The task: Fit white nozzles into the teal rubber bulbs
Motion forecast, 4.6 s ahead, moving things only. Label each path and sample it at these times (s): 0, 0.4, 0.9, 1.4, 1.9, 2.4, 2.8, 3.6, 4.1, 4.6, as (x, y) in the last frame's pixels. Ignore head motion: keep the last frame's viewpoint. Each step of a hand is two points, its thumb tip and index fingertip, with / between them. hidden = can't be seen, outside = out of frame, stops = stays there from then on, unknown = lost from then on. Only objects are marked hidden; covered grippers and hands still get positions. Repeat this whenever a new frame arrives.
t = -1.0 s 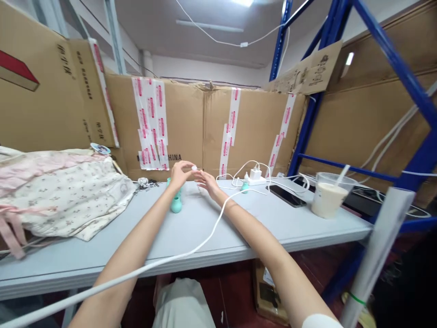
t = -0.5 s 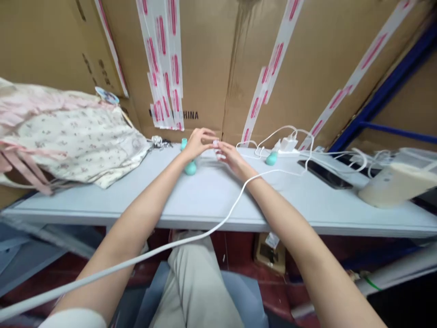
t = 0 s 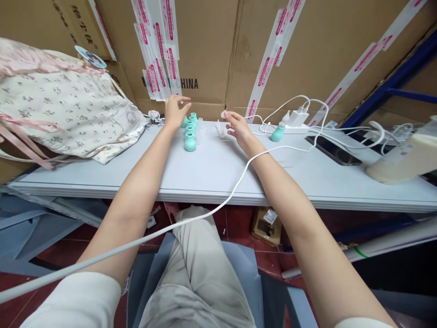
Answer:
white nozzle: (224, 115) (219, 123) (213, 119) (215, 119) (211, 120) (209, 122) (210, 124) (200, 135) (216, 111) (216, 115)
left hand: (191, 103)/(189, 101) (184, 118)/(183, 112) (184, 116)/(181, 107) (183, 119)/(179, 109) (184, 122)/(181, 112) (184, 121)/(183, 112) (185, 122)/(183, 112) (185, 119)/(186, 113) (212, 110)/(213, 106) (217, 114)/(218, 122)
right hand: (222, 110)/(222, 116) (215, 122)/(217, 121) (215, 119)/(211, 118) (217, 114)/(213, 119) (214, 119)/(211, 120) (211, 119)/(208, 119) (211, 121)/(207, 125) (199, 140)/(196, 137) (220, 109)/(217, 111) (226, 104)/(224, 99)

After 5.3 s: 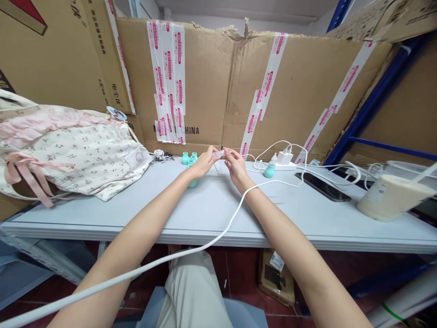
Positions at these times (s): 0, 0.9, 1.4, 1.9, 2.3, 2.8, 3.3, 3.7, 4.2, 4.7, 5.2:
white nozzle: (218, 154) (220, 157) (219, 155) (213, 148) (191, 142) (201, 143) (209, 152) (210, 153) stops
left hand: (220, 156)/(219, 155) (220, 160)/(219, 161) (219, 158)/(219, 151) (212, 150)/(214, 145) (193, 144)/(192, 140) (203, 147)/(202, 143) (213, 157)/(217, 151) (212, 157)/(217, 156) (214, 153)/(217, 157) (213, 154)/(214, 158) (211, 151)/(213, 156)
right hand: (224, 149)/(222, 150) (220, 156)/(222, 155) (218, 156)/(221, 152) (218, 155)/(221, 149) (205, 171)/(205, 171) (212, 155)/(212, 156) (214, 148)/(211, 149) (211, 151)/(210, 153) stops

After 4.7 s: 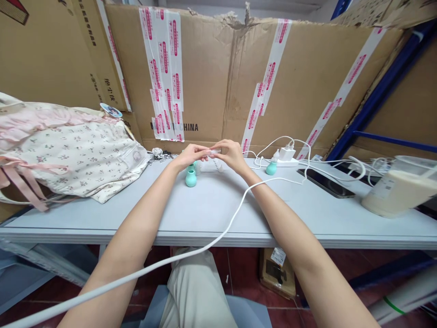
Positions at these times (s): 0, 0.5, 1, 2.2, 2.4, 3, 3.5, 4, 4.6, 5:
white nozzle: (212, 152) (213, 151) (214, 151) (214, 150) (212, 150) (210, 151) (210, 150) (209, 152) (206, 150) (218, 144)
left hand: (214, 152)/(215, 156) (211, 149)/(214, 154) (212, 152)/(214, 151) (212, 150)/(215, 148) (211, 152)/(213, 148) (213, 150)/(210, 157) (212, 145)/(208, 158) (211, 151)/(205, 158) (201, 140)/(204, 150) (184, 154)/(179, 147)
right hand: (210, 153)/(210, 150) (211, 152)/(209, 149) (210, 152)/(209, 149) (211, 149)/(210, 148) (210, 151)/(208, 149) (210, 152)/(208, 148) (210, 151)/(209, 148) (207, 153)/(206, 149) (209, 149)/(209, 147) (220, 143)/(220, 142)

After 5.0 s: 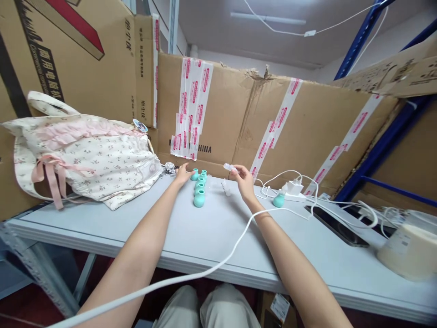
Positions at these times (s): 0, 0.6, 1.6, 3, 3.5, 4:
white nozzle: (230, 169) (228, 169) (233, 177) (231, 161) (239, 163) (252, 162)
teal rubber bulb: (195, 175) (195, 163) (219, 176) (225, 173) (233, 177) (248, 177)
left hand: (194, 172)/(190, 165) (198, 163)/(197, 159) (226, 177)/(223, 175) (222, 163)/(224, 160) (196, 154)/(202, 159) (189, 159)/(194, 165)
right hand: (232, 169)/(231, 167) (231, 167)/(228, 167) (230, 175)/(228, 173) (225, 173)/(222, 168) (228, 178)/(232, 172) (244, 173)/(248, 170)

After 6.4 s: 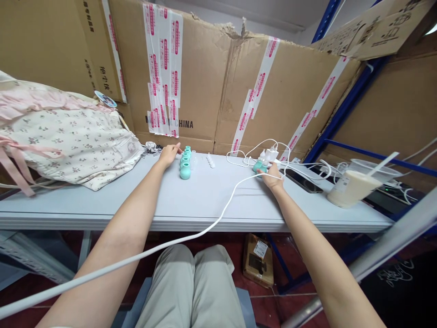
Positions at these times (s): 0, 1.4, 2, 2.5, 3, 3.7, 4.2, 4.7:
white nozzle: hidden (201, 146) (189, 140) (187, 140) (195, 143) (207, 148) (210, 153) (212, 151)
left hand: (180, 142)/(183, 153) (203, 151)/(202, 144) (192, 142)/(191, 141) (189, 142)/(188, 141) (198, 147)/(199, 144) (207, 152)/(211, 150) (215, 154)/(208, 158) (215, 153)/(210, 154)
right hand: (258, 169)/(269, 163) (205, 143)/(205, 144) (206, 155)/(205, 154) (205, 156)/(204, 157) (203, 140)/(205, 141) (211, 144)/(210, 149) (212, 147)/(212, 152) (214, 150)/(210, 148)

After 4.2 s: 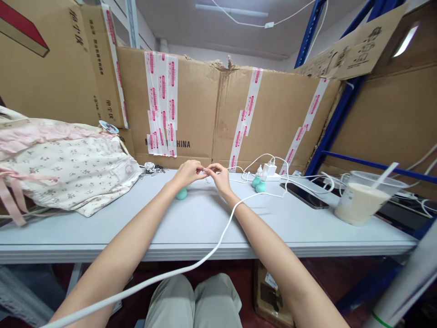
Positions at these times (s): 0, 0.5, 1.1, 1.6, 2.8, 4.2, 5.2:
white nozzle: (205, 171) (207, 170) (210, 166) (210, 167) (213, 165) (215, 166) (217, 168)
left hand: (210, 173)/(204, 176) (210, 171)/(205, 172) (212, 170)/(210, 168) (210, 168)/(207, 169) (210, 167)/(211, 164) (213, 169)/(215, 164) (214, 170)/(216, 166)

